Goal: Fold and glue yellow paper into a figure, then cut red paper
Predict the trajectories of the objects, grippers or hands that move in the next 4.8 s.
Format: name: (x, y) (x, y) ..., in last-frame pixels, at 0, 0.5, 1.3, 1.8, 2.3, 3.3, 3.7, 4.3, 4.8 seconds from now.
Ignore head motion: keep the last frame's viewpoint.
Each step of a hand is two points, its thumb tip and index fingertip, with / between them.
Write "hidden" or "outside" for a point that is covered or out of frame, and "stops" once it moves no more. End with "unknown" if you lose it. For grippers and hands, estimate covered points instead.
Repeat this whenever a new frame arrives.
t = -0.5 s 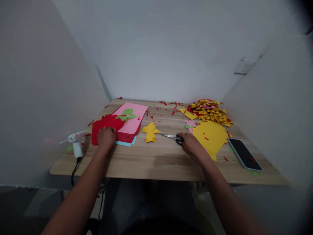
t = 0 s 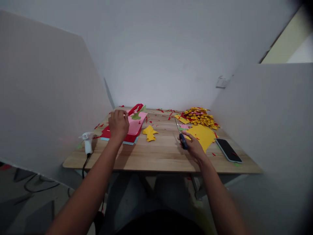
dark-handled scissors: (181, 136) (185, 153) (181, 188) (175, 187) (176, 189) (176, 188) (175, 187) (175, 187) (174, 183)
large red paper sheet: (131, 112) (119, 116) (160, 153) (161, 153) (160, 154) (162, 155) stops
left hand: (126, 115)/(126, 114) (111, 108)/(110, 108) (169, 167)/(169, 164) (165, 172)/(168, 160) (166, 172)/(170, 167) (166, 171)/(169, 170) (167, 172)/(169, 171) (166, 168)/(168, 163) (165, 168)/(167, 161)
right hand: (181, 137)/(181, 134) (189, 156)/(183, 151) (177, 185)/(175, 183) (171, 185)/(173, 183) (172, 188)/(173, 185) (172, 186)/(173, 186) (170, 186)/(173, 183) (169, 188)/(173, 183) (169, 182)/(171, 179)

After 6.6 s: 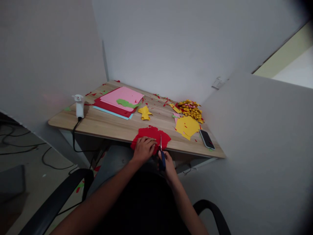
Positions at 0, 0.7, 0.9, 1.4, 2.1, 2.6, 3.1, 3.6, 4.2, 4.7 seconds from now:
dark-handled scissors: (162, 153) (162, 154) (162, 154) (162, 154) (163, 154) (163, 155) (165, 157) (174, 153) (171, 152) (179, 127)
large red paper sheet: (151, 138) (147, 140) (147, 140) (129, 103) (116, 105) stops
red paper strip: hidden (166, 143) (166, 143) (166, 143) (166, 143) (167, 143) (167, 122) (168, 126) (169, 130) (161, 127)
left hand: (154, 145)/(157, 144) (153, 147)/(155, 147) (153, 146)/(155, 147) (123, 100)/(127, 100) (164, 132)/(166, 130) (168, 143)/(166, 140) (166, 117)/(166, 118) (171, 121)/(166, 122) (168, 126)/(166, 123) (165, 117)/(165, 117)
right hand: (158, 152)/(159, 154) (159, 151)/(159, 155) (159, 151)/(159, 154) (157, 153)/(159, 154) (159, 151)/(160, 152) (157, 152)/(161, 152) (162, 156)/(162, 155) (167, 153)/(172, 146) (165, 150)/(168, 145) (174, 126)/(176, 124)

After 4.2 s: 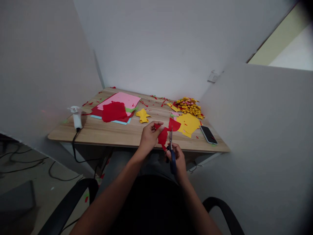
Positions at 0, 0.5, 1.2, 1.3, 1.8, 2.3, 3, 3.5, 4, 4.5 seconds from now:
dark-handled scissors: (172, 152) (177, 126) (168, 124) stops
red paper strip: (166, 131) (160, 128) (154, 133) (154, 133) (159, 128) (155, 128) (156, 114) (159, 112) (159, 111) (162, 111)
left hand: (165, 127)/(163, 124) (162, 118)/(162, 118) (152, 126)/(152, 125) (152, 131)/(149, 129) (156, 126)/(157, 122) (154, 126)/(151, 122) (159, 107)/(159, 107) (154, 107)/(153, 106) (154, 110)/(153, 108) (155, 111)/(155, 109)
right hand: (165, 151)/(169, 145) (172, 125)/(174, 123) (167, 127)/(169, 122) (166, 128)/(168, 122) (167, 128)/(170, 121) (167, 129)/(168, 122) (159, 108)/(156, 112) (163, 107)/(164, 111) (167, 108)/(167, 110) (167, 107)/(168, 110)

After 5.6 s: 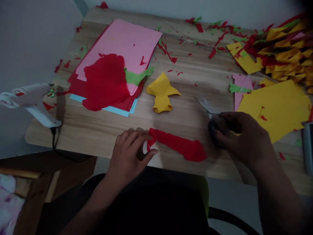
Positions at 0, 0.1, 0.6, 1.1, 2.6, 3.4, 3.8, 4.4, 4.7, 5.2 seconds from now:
dark-handled scissors: (214, 121) (226, 126) (168, 189) (162, 184) (194, 151) (196, 162) (194, 161) (194, 161) (199, 160) (212, 161)
red paper strip: (177, 144) (178, 145) (178, 149) (183, 153) (182, 155) (174, 169) (172, 168) (171, 166) stops
left hand: (154, 149)/(152, 138) (150, 147)/(150, 140) (149, 146)/(148, 139) (151, 157)/(154, 143) (162, 144)/(158, 116) (158, 152)/(161, 127) (155, 150)/(158, 126) (156, 150)/(154, 125) (156, 149)/(154, 125) (155, 146)/(158, 126)
right hand: (216, 132)/(222, 116) (220, 138)/(223, 118) (164, 207)/(160, 188) (151, 193)/(152, 172) (201, 160)/(192, 143) (209, 165)/(191, 151) (206, 164)/(188, 151) (202, 164)/(187, 150) (204, 161)/(190, 147) (202, 173)/(203, 149)

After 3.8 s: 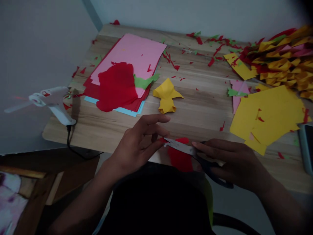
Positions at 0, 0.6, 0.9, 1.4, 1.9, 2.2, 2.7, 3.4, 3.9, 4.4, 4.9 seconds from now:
dark-handled scissors: (198, 155) (197, 156) (202, 154) (214, 155) (218, 140) (206, 143) (192, 153) (193, 151) (198, 151) (198, 145) (194, 154)
red paper strip: (179, 155) (178, 155) (177, 154) (179, 154) (172, 150) (160, 150) (160, 151) (165, 151) (164, 149) (159, 144) (160, 142)
left hand: (164, 142)/(167, 120) (164, 143)/(163, 120) (165, 142)/(163, 120) (163, 140)/(166, 121) (161, 130)/(164, 130) (165, 131)/(159, 121) (163, 139)/(160, 127) (167, 139)/(161, 128) (168, 136)/(162, 124) (158, 123)/(161, 112) (158, 138)/(163, 138)
right hand: (209, 158)/(192, 145) (205, 159)/(191, 144) (207, 155)/(194, 141) (205, 166)/(206, 144) (207, 141)/(209, 126) (194, 153)/(199, 133) (199, 156)/(189, 140) (200, 153)/(189, 141) (197, 150)/(192, 139) (199, 149)/(195, 140) (201, 158)/(191, 147)

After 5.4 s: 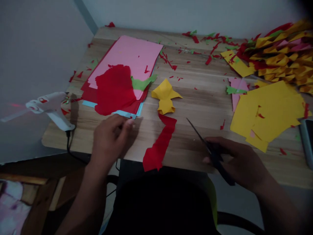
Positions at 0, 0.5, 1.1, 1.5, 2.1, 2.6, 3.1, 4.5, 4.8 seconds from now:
dark-handled scissors: (211, 151) (203, 173) (193, 198) (182, 204) (179, 201) (189, 198) (189, 203) (189, 211) (189, 204)
red paper strip: (160, 144) (173, 136) (152, 141) (151, 151) (149, 152) (151, 155) (153, 153) (153, 157) (154, 157)
left hand: (135, 124)/(132, 129) (167, 143)/(172, 142) (168, 157)/(172, 147) (166, 166)/(172, 157) (165, 165)/(172, 159) (164, 165)/(172, 161) (162, 161)/(173, 160) (162, 164)/(174, 162) (163, 164)/(174, 162)
right hand: (202, 156)/(203, 142) (194, 182)/(192, 165) (196, 203)/(177, 184) (175, 216)/(172, 183) (174, 217)/(177, 181) (182, 207)/(183, 178) (184, 211)/(183, 189) (181, 220)/(181, 192) (178, 208)/(179, 189)

